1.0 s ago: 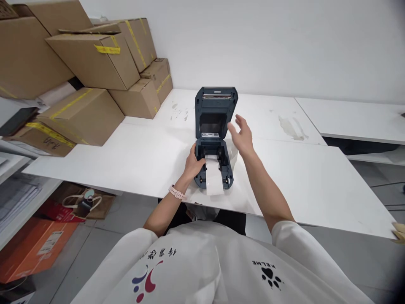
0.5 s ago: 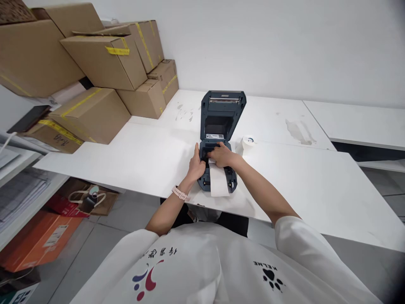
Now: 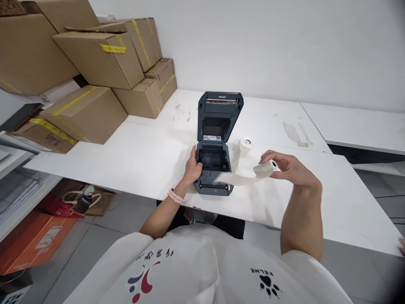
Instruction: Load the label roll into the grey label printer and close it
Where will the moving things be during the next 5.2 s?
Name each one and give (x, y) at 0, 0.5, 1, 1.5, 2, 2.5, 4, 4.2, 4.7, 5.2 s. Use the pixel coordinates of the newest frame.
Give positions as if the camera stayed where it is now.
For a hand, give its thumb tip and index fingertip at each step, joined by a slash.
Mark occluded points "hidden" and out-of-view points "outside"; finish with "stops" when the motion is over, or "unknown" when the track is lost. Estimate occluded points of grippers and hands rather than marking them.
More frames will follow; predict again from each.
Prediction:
grey label printer: (215, 145) (214, 145) (214, 145) (215, 145) (214, 145) (214, 146) (215, 164) stops
small white label roll: (268, 169) (258, 160) stops
large white label roll: (246, 145) (246, 145) (250, 141) (210, 158) (213, 159) stops
left hand: (201, 164)/(194, 145) (201, 164)/(194, 145) (201, 164)/(194, 144) (201, 165)/(194, 145) (201, 164)/(195, 145) (201, 164)/(197, 146) (208, 162)/(195, 146) (207, 172)/(200, 158) (207, 174)/(202, 162) (205, 192)/(200, 199)
right hand: (263, 171)/(259, 164) (255, 163)/(253, 153) (242, 144)/(244, 139) (212, 166)/(209, 156) (206, 186)/(202, 173) (200, 198)/(199, 179) (227, 172)/(239, 157) (224, 177)/(230, 163) (224, 178)/(226, 165) (225, 178)/(228, 165)

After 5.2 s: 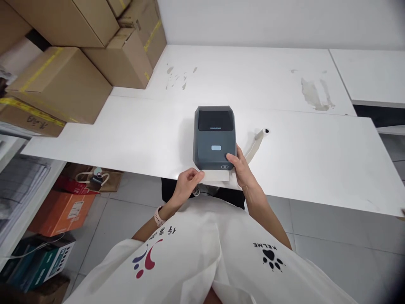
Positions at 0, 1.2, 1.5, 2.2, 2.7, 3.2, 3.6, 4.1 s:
grey label printer: (215, 139) (214, 139) (214, 138) (215, 116) stops
large white label roll: (213, 132) (213, 132) (213, 132) (213, 132) (210, 133) (262, 107) (252, 116) (252, 116)
left hand: (205, 169)/(200, 176) (197, 158)/(193, 142) (188, 155)/(188, 142) (201, 140)/(194, 122) (200, 141)/(191, 119) (200, 140)/(191, 120) (201, 139)/(192, 119) (199, 141)/(195, 121)
right hand: (227, 153)/(230, 139) (237, 154)/(237, 139) (247, 153)/(238, 139) (235, 77)/(246, 44) (213, 143)/(200, 114) (256, 123)/(254, 100) (264, 129)/(261, 113) (256, 140)/(243, 128)

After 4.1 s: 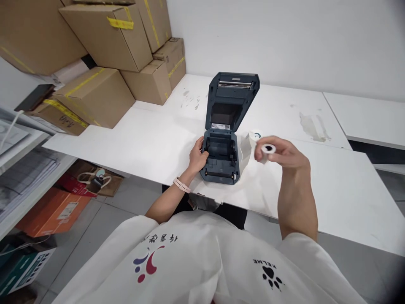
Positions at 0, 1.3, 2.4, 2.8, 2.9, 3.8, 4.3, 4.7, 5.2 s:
grey label printer: (223, 133) (223, 133) (224, 150) (221, 153) (221, 153) (221, 154) (221, 153) (224, 147) (224, 134)
small white label roll: (266, 151) (218, 153) stops
left hand: (206, 154)/(204, 136) (213, 151)/(204, 137) (199, 165)/(193, 154) (214, 164)/(204, 151) (215, 165)/(207, 153) (219, 192)/(214, 200) (204, 171)/(199, 155) (201, 146)/(203, 130) (211, 151)/(205, 134)
right hand: (259, 158)/(247, 147) (210, 188)/(211, 169) (246, 145)/(238, 133) (230, 164)/(236, 152) (230, 164)/(235, 153) (226, 162)/(243, 149) (226, 160)/(241, 146) (261, 141)/(251, 124) (231, 127)/(231, 117)

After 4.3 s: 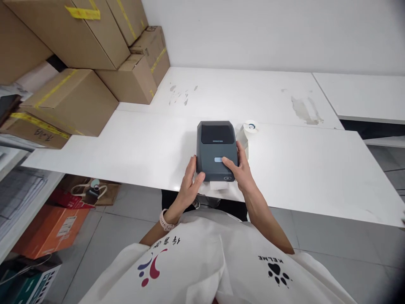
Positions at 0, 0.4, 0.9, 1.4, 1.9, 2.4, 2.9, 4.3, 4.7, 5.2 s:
grey label printer: (217, 150) (219, 144) (218, 130) (217, 129) (217, 129) (217, 128) (217, 128) (217, 129) (216, 130) (218, 144)
small white label roll: (214, 150) (214, 150) (214, 150) (216, 154) (272, 153) (262, 149) stops
large white label roll: (250, 129) (250, 129) (250, 129) (250, 129) (250, 129) (250, 129) (237, 126) (215, 145) stops
left hand: (202, 172)/(195, 155) (195, 147)/(195, 129) (207, 149)/(198, 131) (203, 152)/(197, 131) (202, 151)/(198, 133) (202, 150)/(198, 132) (203, 151)/(198, 131) (204, 148)/(198, 135) (212, 173)/(197, 153) (187, 162)/(186, 153)
right hand: (223, 157)/(236, 140) (258, 135)/(245, 116) (224, 122)/(223, 110) (215, 159)/(204, 153) (267, 159)/(265, 153) (257, 139)/(258, 122) (234, 141)/(227, 126) (207, 180)/(204, 166) (245, 117)/(239, 109) (271, 107)/(238, 110)

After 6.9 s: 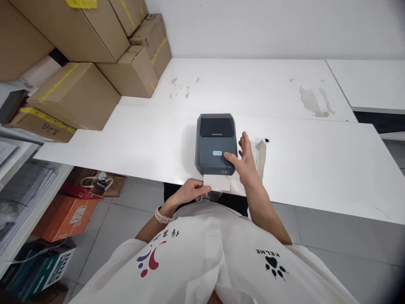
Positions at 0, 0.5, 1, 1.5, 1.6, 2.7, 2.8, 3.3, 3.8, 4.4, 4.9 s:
grey label printer: (216, 144) (216, 144) (216, 145) (217, 130) (217, 125) (217, 122) stops
small white label roll: (264, 142) (264, 142) (264, 142) (264, 142) (264, 142) (264, 142) (264, 142) (264, 142) (235, 134) (213, 141) (213, 142)
large white label roll: (214, 138) (214, 138) (214, 138) (214, 138) (214, 138) (256, 119) (258, 118) (254, 125) stops
left hand: (212, 186)/(205, 197) (195, 164)/(193, 149) (196, 164)/(194, 148) (201, 135)/(194, 115) (203, 137)/(196, 119) (201, 146)/(199, 128) (201, 146)/(199, 128) (201, 146)/(199, 129) (201, 146)/(199, 128) (203, 144)/(199, 129) (207, 142)/(198, 128)
right hand: (223, 152)/(241, 131) (218, 151)/(237, 126) (241, 157)/(239, 141) (246, 116)/(253, 90) (241, 105)/(250, 79) (251, 132)/(245, 110) (252, 129)/(251, 108) (269, 140)/(267, 121) (235, 143)/(224, 132) (213, 155)/(206, 153) (213, 186)/(209, 166)

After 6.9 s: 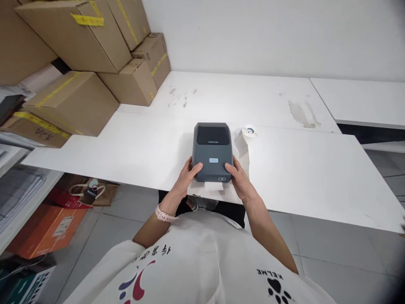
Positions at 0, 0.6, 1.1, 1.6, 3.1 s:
grey label printer: (212, 152) (213, 151) (213, 152) (214, 149) (214, 129)
right hand: (225, 162)/(228, 149) (224, 162)/(226, 149) (214, 158)/(233, 138) (245, 151)/(235, 135) (268, 165)/(268, 158)

